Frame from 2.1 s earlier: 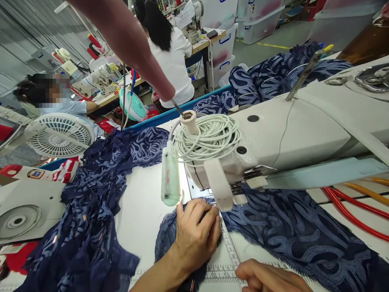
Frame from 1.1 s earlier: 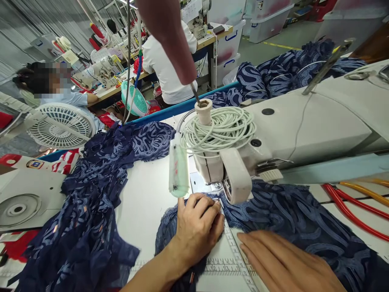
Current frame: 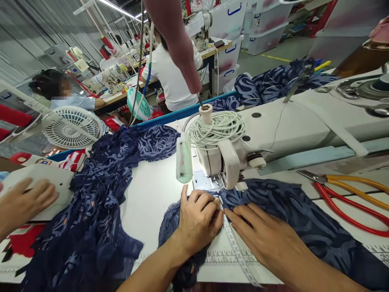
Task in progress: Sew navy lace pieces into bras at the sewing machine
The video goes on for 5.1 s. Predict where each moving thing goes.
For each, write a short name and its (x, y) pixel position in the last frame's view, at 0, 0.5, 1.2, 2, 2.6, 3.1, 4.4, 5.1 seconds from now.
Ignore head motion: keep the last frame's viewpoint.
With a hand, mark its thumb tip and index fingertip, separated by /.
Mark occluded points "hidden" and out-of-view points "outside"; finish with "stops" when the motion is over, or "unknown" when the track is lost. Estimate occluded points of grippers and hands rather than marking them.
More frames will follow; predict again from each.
white measuring tape: (235, 245) (239, 257) (235, 255) (235, 255) hidden hidden hidden hidden
navy lace bra: (264, 203) (250, 211) (238, 218) (244, 208) (228, 220) (231, 223) (230, 223) (238, 232)
left hand: (220, 208)/(222, 204) (219, 212)/(221, 208) (219, 213)/(223, 206) (218, 213)/(222, 206) (253, 262)/(243, 234) (250, 261)/(249, 239) (237, 245)/(240, 247) (237, 254)/(241, 240)
right hand: (247, 224)/(227, 213) (255, 248)/(228, 237) (249, 213)/(227, 209) (252, 249)/(228, 242) (224, 201)/(225, 201) (223, 201)/(227, 206) (227, 199)/(228, 204) (253, 220)/(230, 214)

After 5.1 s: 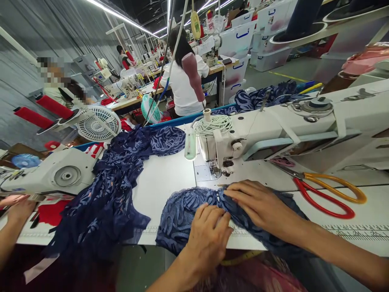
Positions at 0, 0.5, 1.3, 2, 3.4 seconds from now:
left hand: (226, 223)/(230, 213) (216, 200)/(220, 195) (217, 194)/(217, 191) (213, 195)/(216, 194) (239, 242)/(231, 213)
right hand: (240, 198)/(223, 194) (233, 199)/(221, 199) (227, 188)/(226, 194) (222, 190)/(223, 195) (219, 189)/(221, 194)

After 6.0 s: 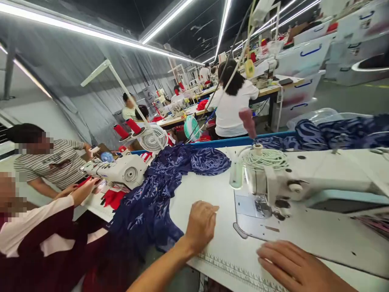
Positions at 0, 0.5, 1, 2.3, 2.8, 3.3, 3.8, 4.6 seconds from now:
navy lace cup piece: (210, 161) (214, 160) (214, 160) (225, 204) (224, 188) (229, 193) (230, 194) (225, 189)
left hand: (214, 216)/(221, 210) (218, 160)/(215, 158) (213, 170)/(213, 174) (245, 220)/(255, 208) (246, 206)/(254, 198) (242, 203)/(249, 202) (241, 220)/(249, 217) (251, 207)/(254, 214)

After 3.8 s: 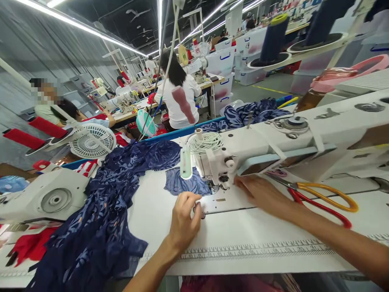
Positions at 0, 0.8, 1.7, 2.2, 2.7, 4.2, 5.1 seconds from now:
navy lace cup piece: (185, 182) (181, 179) (181, 177) stops
left hand: (197, 203)/(203, 198) (204, 187)/(207, 192) (201, 189)/(206, 190) (198, 197)/(210, 192) (197, 196)/(209, 193) (197, 195)/(208, 191) (195, 199)/(209, 190)
right hand: (235, 182)/(235, 186) (227, 193)/(213, 194) (230, 193)/(210, 188) (224, 191)/(218, 195) (225, 192)/(211, 188) (231, 194)/(229, 200) (233, 185)/(226, 188)

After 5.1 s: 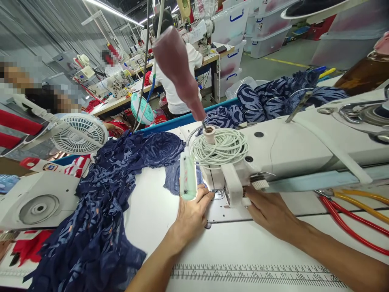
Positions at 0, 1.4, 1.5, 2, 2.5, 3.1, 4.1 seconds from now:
navy lace cup piece: (179, 178) (197, 218) (197, 218) (201, 220) (199, 222) (202, 223) (204, 219)
left hand: (198, 206)/(215, 196) (212, 232)/(213, 239) (211, 233)/(213, 241) (216, 237)/(217, 245) (216, 247)/(217, 254) (214, 244)/(216, 251) (197, 217)/(200, 224)
right hand: (248, 195)/(237, 197) (225, 231)/(219, 232) (224, 238)/(215, 231) (224, 236)/(229, 241) (226, 249)/(223, 253) (230, 253)/(227, 248) (224, 230)/(220, 233)

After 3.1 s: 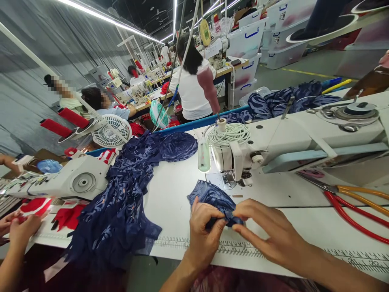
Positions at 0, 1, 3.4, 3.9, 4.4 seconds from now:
navy lace cup piece: (213, 200) (215, 198) (194, 174) (193, 175) (189, 184)
left hand: (222, 217)/(224, 222) (209, 197)/(211, 203) (219, 192)/(225, 187) (215, 193)/(223, 193) (213, 191)/(219, 193)
right hand: (236, 221)/(233, 216) (232, 206)/(228, 210) (246, 191)/(225, 182) (245, 192)/(232, 188) (239, 189)/(236, 192)

